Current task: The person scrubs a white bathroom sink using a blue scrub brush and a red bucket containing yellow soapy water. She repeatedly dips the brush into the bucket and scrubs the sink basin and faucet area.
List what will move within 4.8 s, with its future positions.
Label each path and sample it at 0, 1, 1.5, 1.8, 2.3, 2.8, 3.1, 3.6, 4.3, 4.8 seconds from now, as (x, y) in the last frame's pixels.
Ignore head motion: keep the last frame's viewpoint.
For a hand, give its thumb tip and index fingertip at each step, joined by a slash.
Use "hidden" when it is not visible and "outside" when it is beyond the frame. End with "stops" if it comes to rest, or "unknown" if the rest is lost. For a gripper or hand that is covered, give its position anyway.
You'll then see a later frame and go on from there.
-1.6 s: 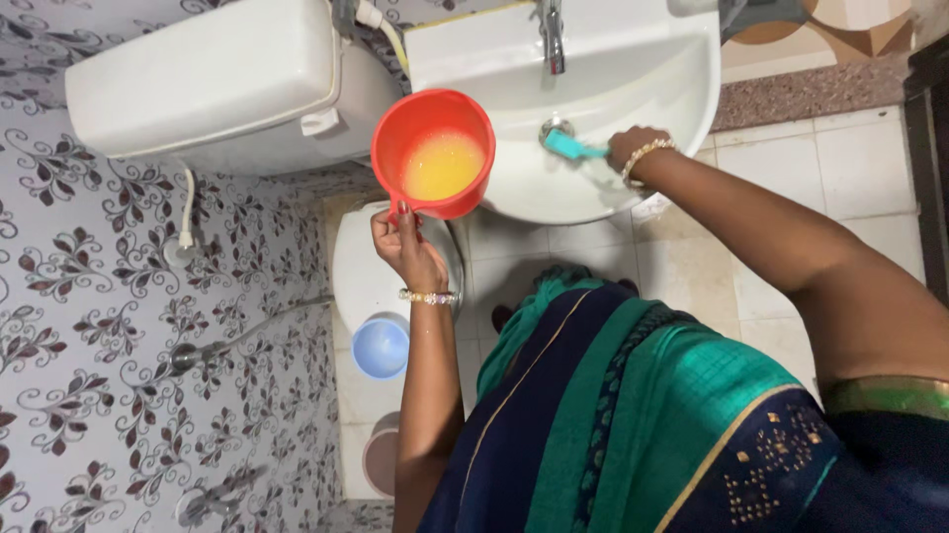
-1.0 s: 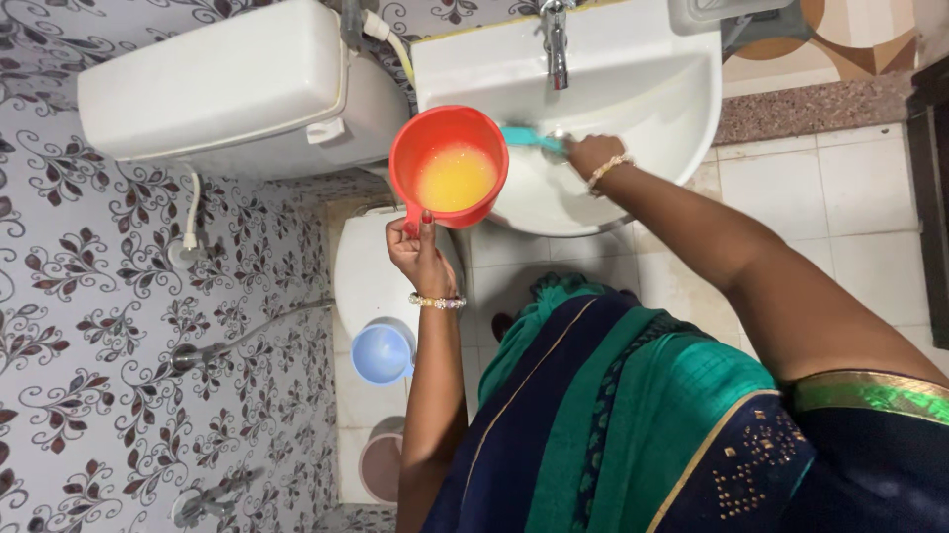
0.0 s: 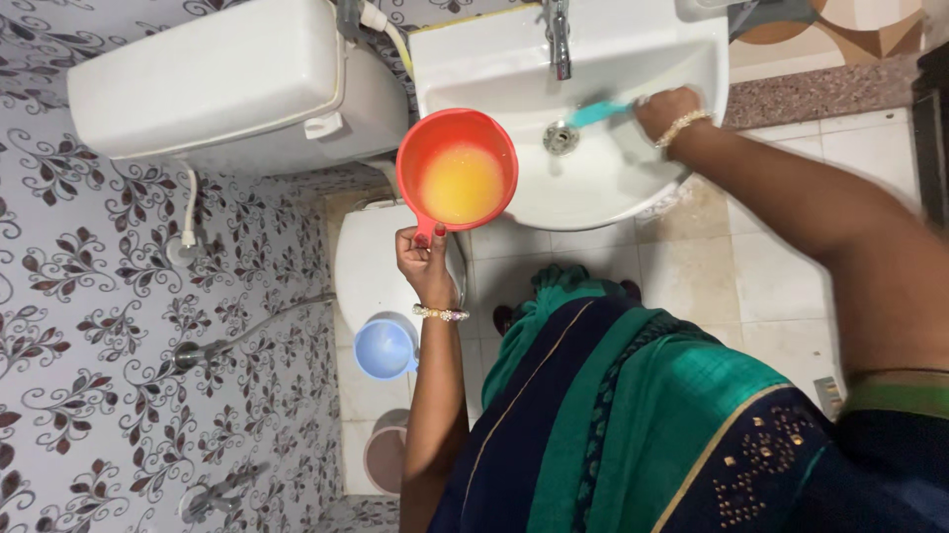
red plastic mug-style bucket: (457, 169) (454, 169) (457, 172) (461, 168) (458, 172) (458, 167) (462, 169) (416, 180) (407, 183) (398, 187)
turquoise scrub brush: (612, 110) (594, 107) (686, 83) (667, 144) (701, 118) (635, 169) (641, 144) (550, 189) (554, 147) (507, 142)
left hand: (441, 225)/(425, 233) (440, 228)/(425, 237) (443, 229)/(428, 236) (448, 228)/(432, 237) (449, 226)/(436, 238) (453, 228)/(444, 238) (453, 223)/(443, 235) (412, 238)/(402, 255) (400, 245)/(394, 262) (393, 250)/(388, 268)
right hand: (645, 107)/(644, 106) (626, 105)/(629, 103) (720, 99)/(722, 84) (734, 172)/(718, 143) (749, 156)/(744, 118) (675, 179)/(676, 173) (672, 188)/(668, 164) (596, 187)/(598, 183) (571, 169)/(578, 164) (536, 166)/(541, 160)

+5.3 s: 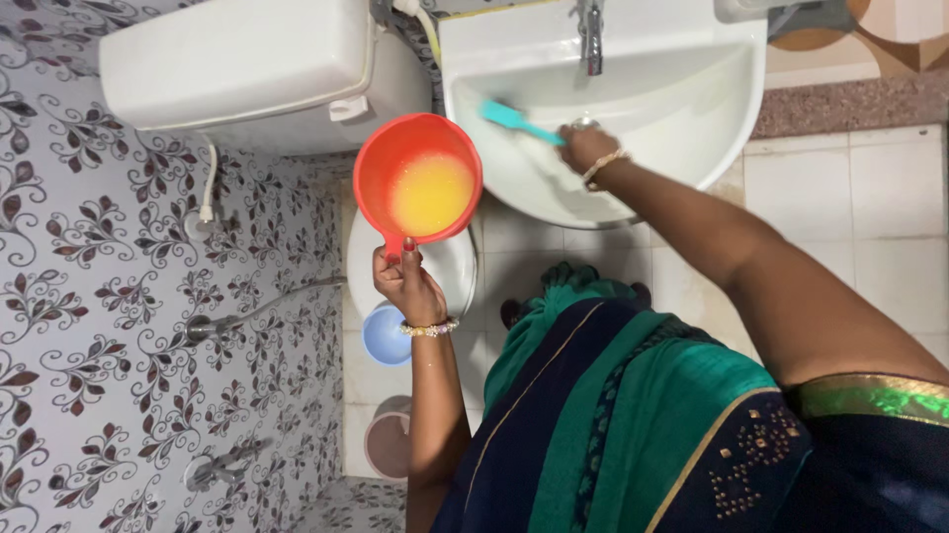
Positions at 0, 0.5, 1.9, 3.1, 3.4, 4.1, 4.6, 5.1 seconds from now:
red plastic mug-style bucket: (418, 178) (423, 179) (430, 174) (405, 184) (417, 181) (392, 194) (414, 185) (413, 202)
turquoise scrub brush: (526, 127) (509, 128) (610, 120) (565, 122) (695, 84) (500, 107) (692, 92) (567, 134)
left hand: (407, 241)/(402, 257) (411, 242)/(405, 259) (417, 235)/(409, 252) (395, 248)/(388, 267) (404, 244)/(396, 260) (388, 259)/(379, 275) (404, 248)/(396, 265) (405, 263)/(396, 280)
right hand: (561, 146)/(561, 138) (549, 154)/(546, 140) (645, 132)/(645, 125) (601, 138)/(598, 125) (723, 96)/(727, 89) (539, 131)/(539, 117) (726, 100)/(728, 89) (594, 146)/(600, 140)

